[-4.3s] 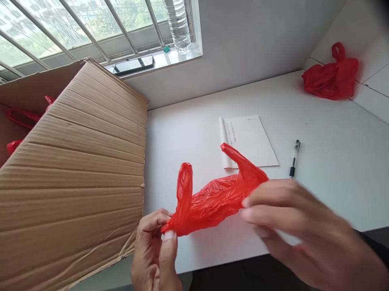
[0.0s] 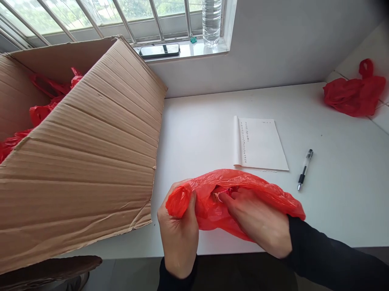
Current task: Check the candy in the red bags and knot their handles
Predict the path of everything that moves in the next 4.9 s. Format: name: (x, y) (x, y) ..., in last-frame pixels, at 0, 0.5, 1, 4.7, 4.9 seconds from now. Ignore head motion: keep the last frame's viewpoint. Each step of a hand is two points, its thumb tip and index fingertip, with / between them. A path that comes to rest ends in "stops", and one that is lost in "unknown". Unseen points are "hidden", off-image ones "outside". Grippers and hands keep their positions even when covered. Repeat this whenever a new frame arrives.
red plastic candy bag: (228, 198) (242, 209) (271, 217) (250, 155) (244, 156)
left hand: (195, 190)/(198, 185) (236, 247)/(234, 210) (157, 229)/(187, 229) unknown

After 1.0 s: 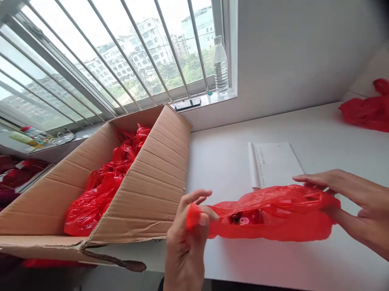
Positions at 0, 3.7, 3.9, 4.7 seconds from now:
red plastic candy bag: (267, 214) (260, 175) (254, 176) (254, 175)

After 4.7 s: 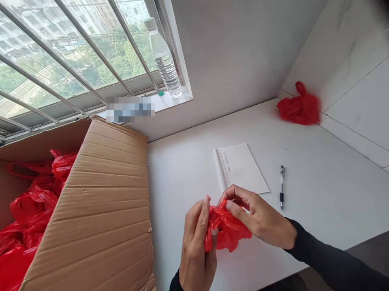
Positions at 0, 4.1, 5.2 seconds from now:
red plastic candy bag: (298, 108) (260, 180) (235, 224)
left hand: (210, 229)/(209, 202) (248, 204)/(242, 183) (212, 215)/(208, 220)
right hand: (226, 203)/(223, 209) (288, 159)/(281, 159) (267, 203)/(270, 206)

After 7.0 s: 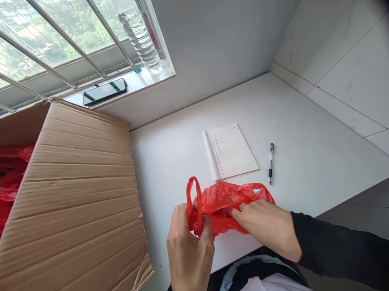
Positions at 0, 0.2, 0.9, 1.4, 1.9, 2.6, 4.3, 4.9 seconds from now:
left hand: (200, 212)/(202, 221) (210, 208)/(210, 213) (204, 203)/(197, 198) (202, 205)/(196, 198) (202, 205)/(198, 199) (205, 208)/(197, 196) (206, 209)/(199, 196) (208, 211)/(200, 198)
right hand: (257, 225)/(240, 222) (248, 221)/(240, 223) (237, 216)/(216, 199) (237, 212)/(217, 199) (244, 206)/(233, 202) (250, 198)/(235, 189) (237, 207)/(227, 206) (245, 212)/(232, 211)

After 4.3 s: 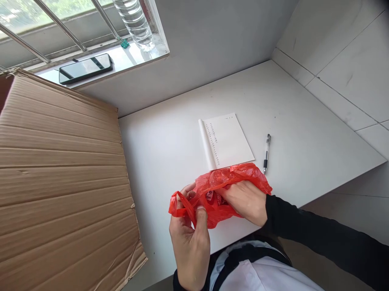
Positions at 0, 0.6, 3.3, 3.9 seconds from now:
red plastic candy bag: (220, 194) (220, 196) (217, 228) (210, 225)
left hand: (201, 200)/(194, 187) (203, 202)/(195, 189) (206, 209)/(226, 204) (211, 214)/(208, 209)
right hand: (232, 198)/(222, 197) (241, 202)/(227, 202) (236, 211)/(225, 208) (220, 221)/(213, 216)

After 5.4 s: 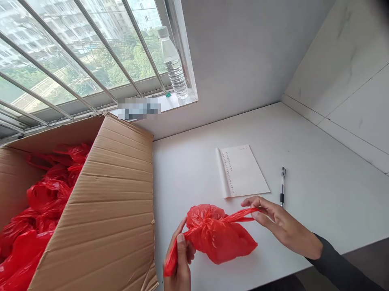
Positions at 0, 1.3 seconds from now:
red plastic candy bag: (218, 234) (203, 239)
left hand: (183, 235)/(184, 221) (197, 242)/(202, 236)

